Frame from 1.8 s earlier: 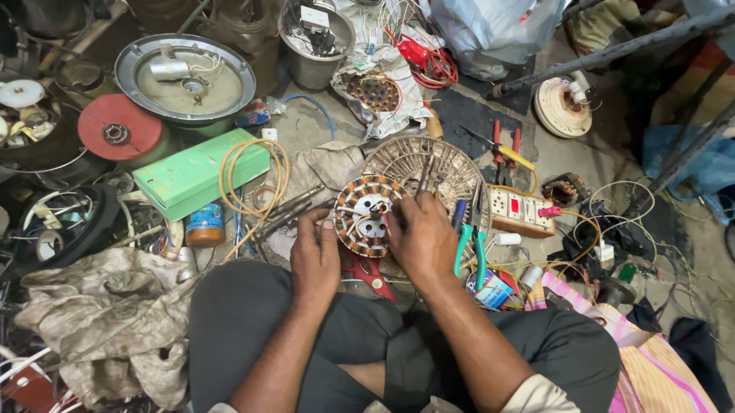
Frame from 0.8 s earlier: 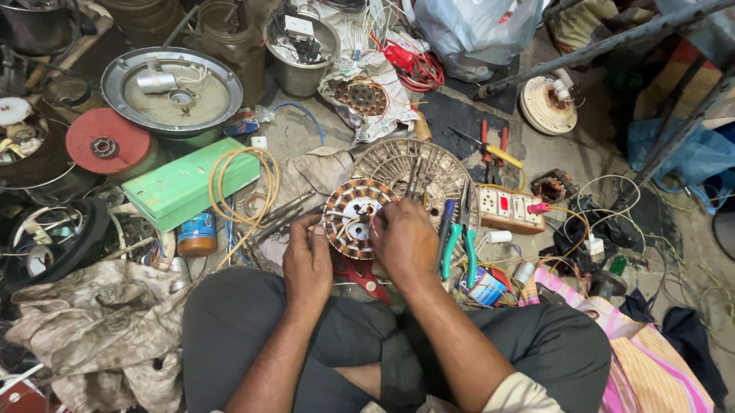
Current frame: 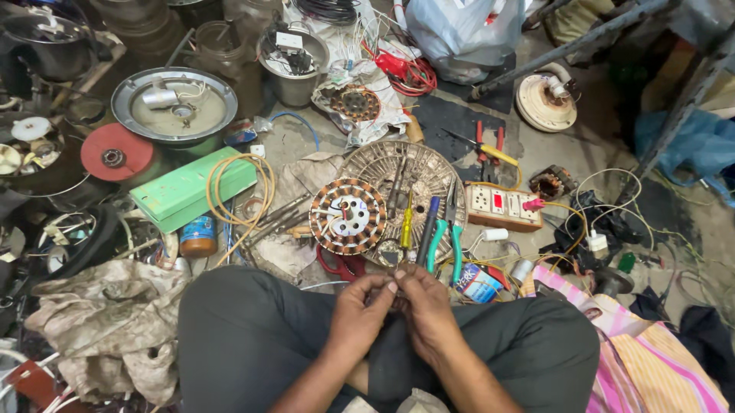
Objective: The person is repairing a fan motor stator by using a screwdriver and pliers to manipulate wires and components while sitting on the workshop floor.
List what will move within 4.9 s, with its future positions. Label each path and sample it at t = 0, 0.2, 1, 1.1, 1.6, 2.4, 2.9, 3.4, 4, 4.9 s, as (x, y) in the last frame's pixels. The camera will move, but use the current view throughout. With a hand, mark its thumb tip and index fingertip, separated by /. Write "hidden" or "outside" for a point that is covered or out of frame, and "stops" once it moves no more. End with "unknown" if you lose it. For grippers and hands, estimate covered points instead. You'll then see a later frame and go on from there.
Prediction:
yellow-handled soldering iron: (483, 148) (483, 148) (483, 148) (483, 148) (483, 148) (484, 139) (542, 164) (468, 226) (431, 222) (453, 215)
left hand: (392, 289)/(394, 289) (391, 291)/(387, 296) (349, 266)/(345, 267) (343, 263)/(336, 265) (306, 206)/(305, 208) (301, 192)/(303, 193) (288, 206)/(286, 202) (289, 217)/(283, 218) (294, 215)/(290, 217) (296, 215)/(292, 217)
right hand: (400, 272)/(394, 274) (398, 276)/(392, 275) (466, 223)/(468, 219) (478, 212)/(482, 205) (498, 171)/(508, 153) (494, 150)/(499, 147) (550, 176)/(546, 169) (494, 250)/(497, 225) (455, 242)/(450, 222) (475, 241)/(477, 214)

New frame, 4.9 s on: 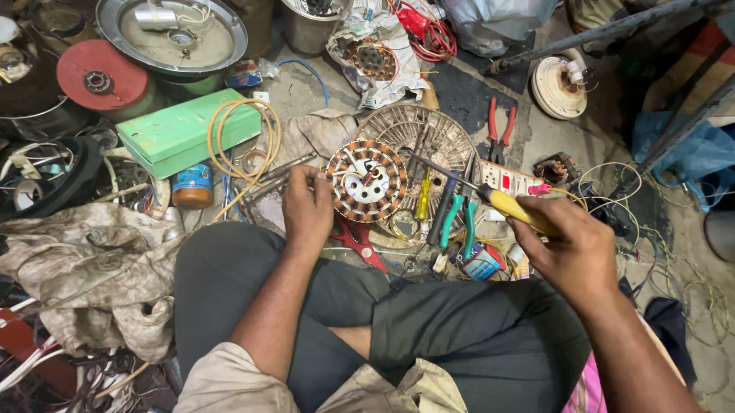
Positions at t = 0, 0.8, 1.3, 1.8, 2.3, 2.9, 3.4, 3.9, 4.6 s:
yellow-handled soldering iron: (489, 195) (464, 215) (460, 212) stops
left hand: (321, 175)/(315, 176) (321, 173)/(315, 173) (322, 171)/(315, 172) (365, 216)/(359, 219) (376, 204)/(371, 207) (379, 202)/(374, 204) (385, 199)/(378, 200) stops
right hand: (515, 223)/(523, 197) (490, 241)/(492, 215) (490, 238)/(488, 212) (486, 235)/(482, 208) (487, 235)/(483, 206) (488, 237)/(483, 210) (491, 236)/(488, 207) (488, 237)/(486, 211) (488, 235)/(482, 205)

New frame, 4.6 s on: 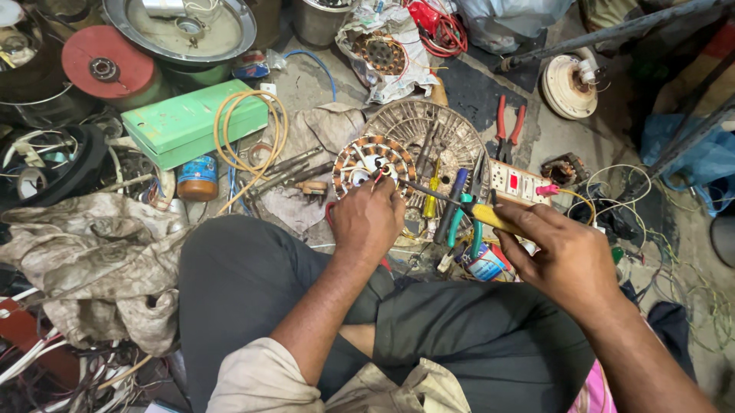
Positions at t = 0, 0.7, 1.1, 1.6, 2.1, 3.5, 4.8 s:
right hand: (503, 235)/(498, 204) (509, 234)/(504, 201) (505, 238)/(500, 210) (506, 247)/(499, 217) (507, 241)/(504, 210) (502, 246)/(501, 217) (511, 255)/(499, 222)

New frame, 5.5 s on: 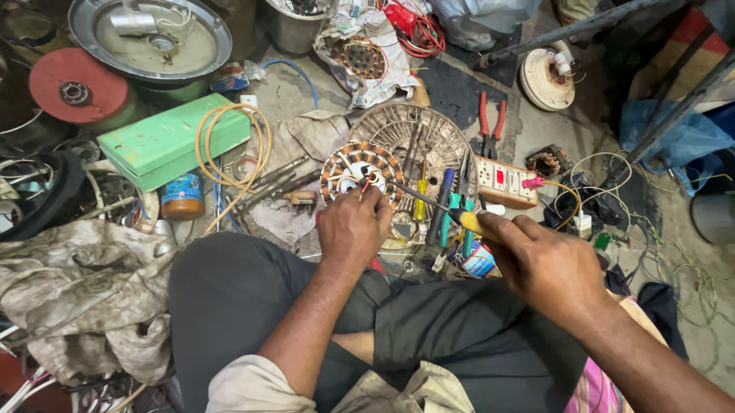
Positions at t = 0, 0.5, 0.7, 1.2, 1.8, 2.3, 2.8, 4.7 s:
left hand: (381, 201)/(375, 201) (381, 201)/(374, 199) (380, 199)/(374, 198) (381, 200)/(374, 197) (381, 200)/(374, 200) (383, 199)/(376, 199) (383, 201)/(377, 200) (370, 201)/(356, 186)
right hand: (489, 248)/(484, 219) (497, 245)/(490, 213) (497, 245)/(489, 215) (492, 247)/(485, 218) (493, 248)/(484, 217) (496, 246)/(490, 216) (490, 246)/(482, 217) (482, 255)/(494, 232)

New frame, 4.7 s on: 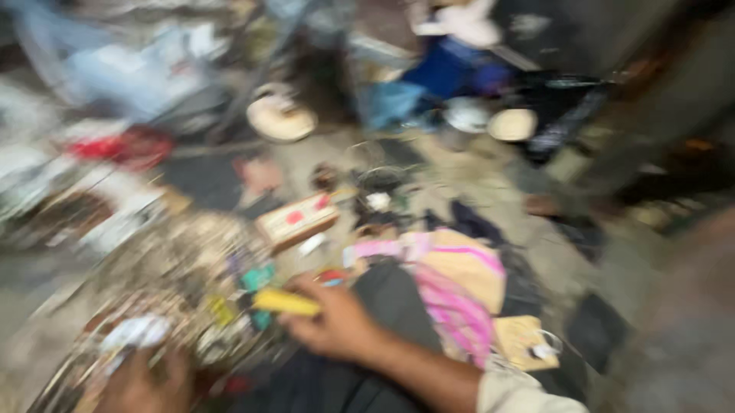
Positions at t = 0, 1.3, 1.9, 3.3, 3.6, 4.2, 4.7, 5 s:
yellow-handled soldering iron: (258, 298) (235, 331) (238, 325) (233, 330) (236, 334) stops
left hand: (174, 348)/(152, 346) (175, 364)/(165, 363) stops
right hand: (284, 321)/(286, 292) (279, 336)/(254, 318) (282, 330)/(253, 312) (274, 335)/(246, 317) (294, 333)/(250, 323) (276, 338)/(249, 322) (279, 340)/(248, 323) (290, 341)/(246, 326)

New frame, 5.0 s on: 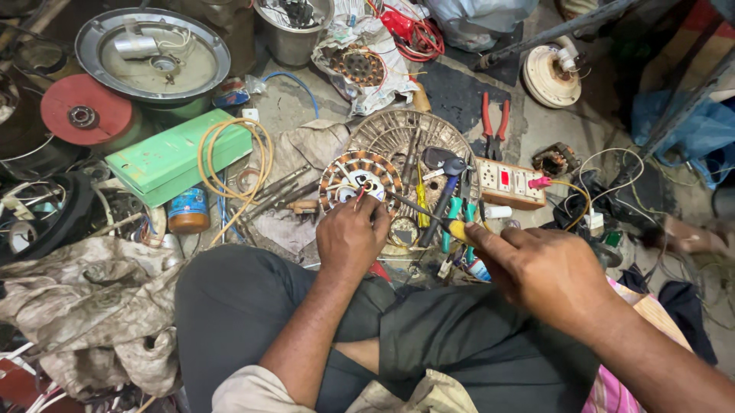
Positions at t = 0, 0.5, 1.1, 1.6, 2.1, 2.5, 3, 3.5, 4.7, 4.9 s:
yellow-handled soldering iron: (451, 226) (465, 221) (469, 219) (465, 223) (458, 224) (460, 227) (467, 225) (473, 223) (461, 227) (461, 224)
left hand: (381, 209)/(375, 208) (382, 210)/(374, 207) (383, 209)/(375, 206) (381, 209)/(375, 209) (382, 209)/(375, 208) (382, 210)/(375, 206) (383, 208)/(375, 207) (383, 208)/(375, 207) (429, 282)/(425, 274) (427, 279)/(421, 273)
right hand: (493, 265)/(471, 226) (489, 250)/(487, 224) (495, 251)/(493, 219) (495, 252)/(491, 224) (487, 256)/(482, 226) (488, 258)/(482, 227) (493, 256)/(491, 228) (501, 255)/(501, 225) (445, 260)/(440, 264) (442, 252)/(439, 257)

